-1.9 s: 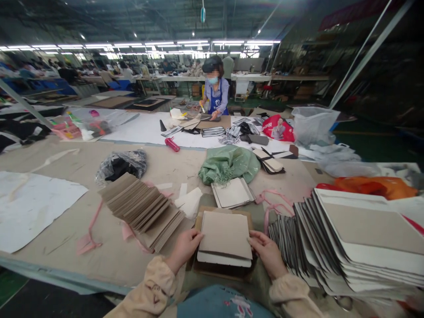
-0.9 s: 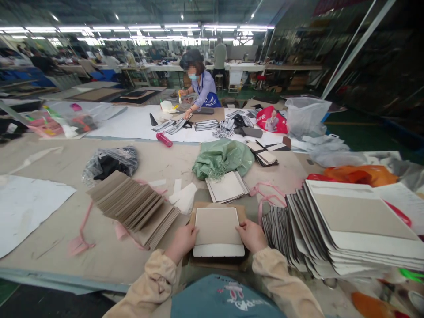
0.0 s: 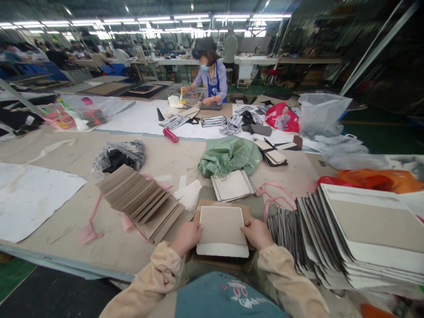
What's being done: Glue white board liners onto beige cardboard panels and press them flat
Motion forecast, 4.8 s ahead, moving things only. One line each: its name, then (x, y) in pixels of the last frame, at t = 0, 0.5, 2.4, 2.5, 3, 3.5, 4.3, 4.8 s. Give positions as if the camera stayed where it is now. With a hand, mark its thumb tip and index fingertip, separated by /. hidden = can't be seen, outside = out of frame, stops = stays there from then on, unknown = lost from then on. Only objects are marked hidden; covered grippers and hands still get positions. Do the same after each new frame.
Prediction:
beige cardboard panel: (222, 225) (222, 225) (221, 225) (221, 225) (221, 225) (221, 225) (221, 230) (227, 239)
white board liner: (222, 231) (222, 231) (222, 231) (222, 231) (222, 231) (222, 231) (221, 234) (227, 244)
right hand: (243, 227)/(245, 229) (243, 227)/(245, 229) (205, 237)/(207, 215) (210, 236)/(213, 216) (223, 232)/(225, 215) (230, 229)/(233, 212) (241, 218)/(240, 219) (247, 227)/(246, 223)

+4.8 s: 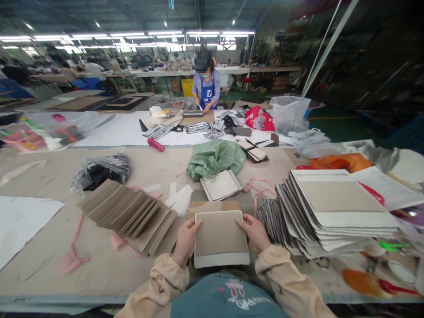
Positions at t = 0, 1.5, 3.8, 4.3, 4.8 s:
beige cardboard panel: (220, 234) (219, 227) hidden (214, 223) (208, 222)
white board liner: (221, 238) (220, 233) hidden (214, 226) (208, 227)
right hand: (237, 219)/(237, 216) (236, 223)/(233, 225) unknown

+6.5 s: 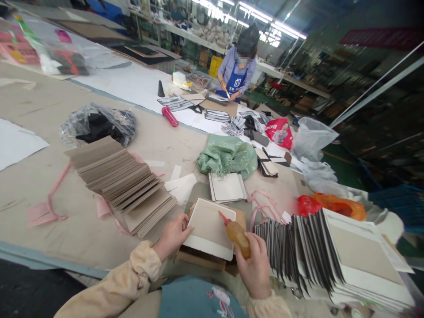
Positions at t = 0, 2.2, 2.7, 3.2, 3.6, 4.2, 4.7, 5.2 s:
amber glue bottle with red nozzle: (238, 238) outside outside (311, 311) stops
thin white strip: hidden (187, 187) (211, 259) (226, 268) (227, 254) (219, 217) (220, 222) (219, 222)
left hand: (191, 227)/(188, 224) (192, 187)/(188, 188) (223, 264)/(211, 263) (225, 277)/(221, 278) (217, 261)/(212, 261) (207, 215)/(207, 201) (208, 223)/(204, 226) (211, 219)/(206, 223)
right hand: (239, 245)/(244, 233) outside unknown

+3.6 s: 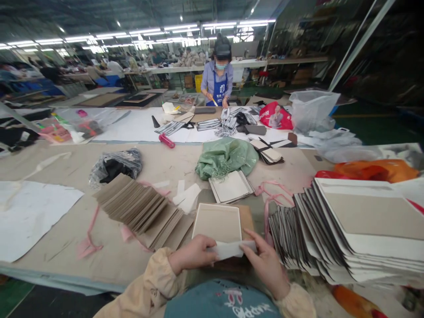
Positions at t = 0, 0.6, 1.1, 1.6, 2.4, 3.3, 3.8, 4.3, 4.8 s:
thin white strip: (230, 250) (216, 216) (218, 221) (217, 221) (218, 211) stops
left hand: (218, 258)/(215, 260) (204, 217)/(202, 204) (205, 224)/(202, 227) (206, 220)/(205, 225) (206, 208)/(202, 209) (199, 225)/(195, 211) (200, 225)/(202, 210) stops
right hand: (243, 245)/(243, 230) (226, 219)/(226, 209) (227, 218)/(228, 215) (226, 216)/(227, 214) (231, 211)/(232, 202) (207, 231)/(205, 213) (210, 231)/(209, 213) (223, 233)/(227, 214) (226, 231)/(230, 212)

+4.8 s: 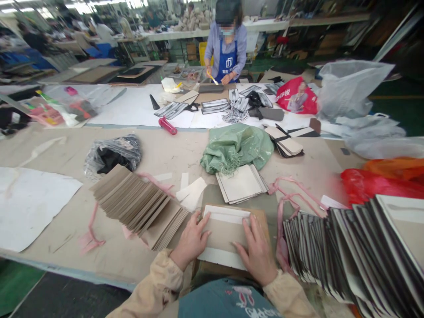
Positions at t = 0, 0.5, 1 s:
left hand: (207, 232)/(208, 213) (204, 232)/(202, 216) (203, 236)/(200, 224)
right hand: (237, 241)/(242, 220) (256, 253)/(260, 235) (248, 257)/(250, 239)

